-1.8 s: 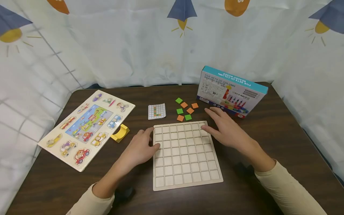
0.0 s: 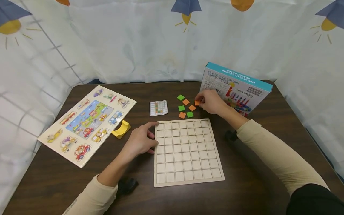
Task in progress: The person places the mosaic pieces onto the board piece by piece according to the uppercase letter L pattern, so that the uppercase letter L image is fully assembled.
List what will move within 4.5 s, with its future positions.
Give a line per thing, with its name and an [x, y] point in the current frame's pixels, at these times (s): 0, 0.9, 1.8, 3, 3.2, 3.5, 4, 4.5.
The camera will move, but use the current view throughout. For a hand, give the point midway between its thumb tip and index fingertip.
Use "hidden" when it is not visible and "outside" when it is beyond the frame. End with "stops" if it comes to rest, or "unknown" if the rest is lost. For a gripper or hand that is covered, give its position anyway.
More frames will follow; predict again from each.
orange square mosaic tile: [197, 103] [188, 115] [176, 129] [177, 137] stops
right hand: [193, 103] [183, 116] [171, 131] [172, 139] stops

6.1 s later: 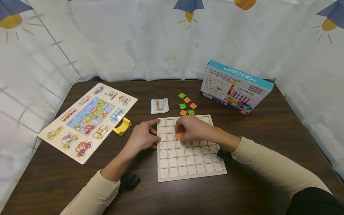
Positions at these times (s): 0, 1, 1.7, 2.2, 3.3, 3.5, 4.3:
orange square mosaic tile: [178, 136] [178, 136] [179, 130] stops
right hand: [174, 138] [174, 138] [174, 133] [173, 130] [176, 120] [179, 113] [187, 112]

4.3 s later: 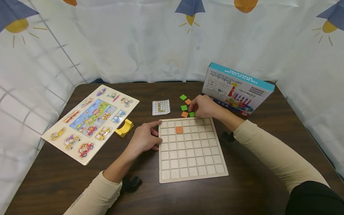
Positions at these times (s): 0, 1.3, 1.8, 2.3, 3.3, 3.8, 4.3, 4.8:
green square mosaic tile: [192, 114] [192, 112] [189, 115] [187, 121] [182, 135] [180, 137] stops
right hand: [189, 114] [187, 112] [185, 116] [183, 122] [177, 137] [176, 139] stops

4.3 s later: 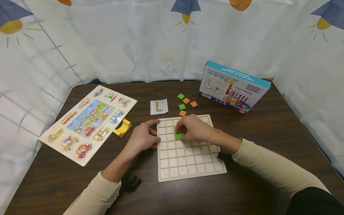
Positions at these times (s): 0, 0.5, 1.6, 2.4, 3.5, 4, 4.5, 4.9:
right hand: [174, 138] [174, 138] [173, 138] [173, 138] [178, 117] [178, 114] stops

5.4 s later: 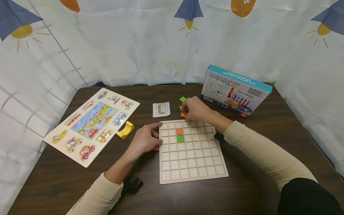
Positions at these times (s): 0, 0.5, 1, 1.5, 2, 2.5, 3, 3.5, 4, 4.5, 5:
orange square mosaic tile: [184, 114] [184, 114] [186, 115] [187, 118] [187, 120] [186, 124] [184, 131] [181, 137] [181, 143] [181, 145] [181, 146]
right hand: [179, 115] [180, 114] [181, 116] [182, 118] [182, 122] [182, 125] [180, 132] [177, 139] [176, 145] [176, 148] [177, 149]

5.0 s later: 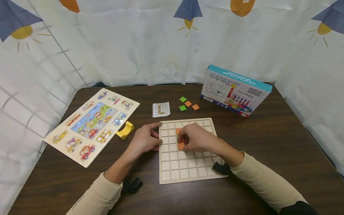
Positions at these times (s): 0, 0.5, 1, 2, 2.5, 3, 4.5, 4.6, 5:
right hand: [176, 149] [176, 149] [176, 149] [179, 132] [181, 117] [178, 110] stops

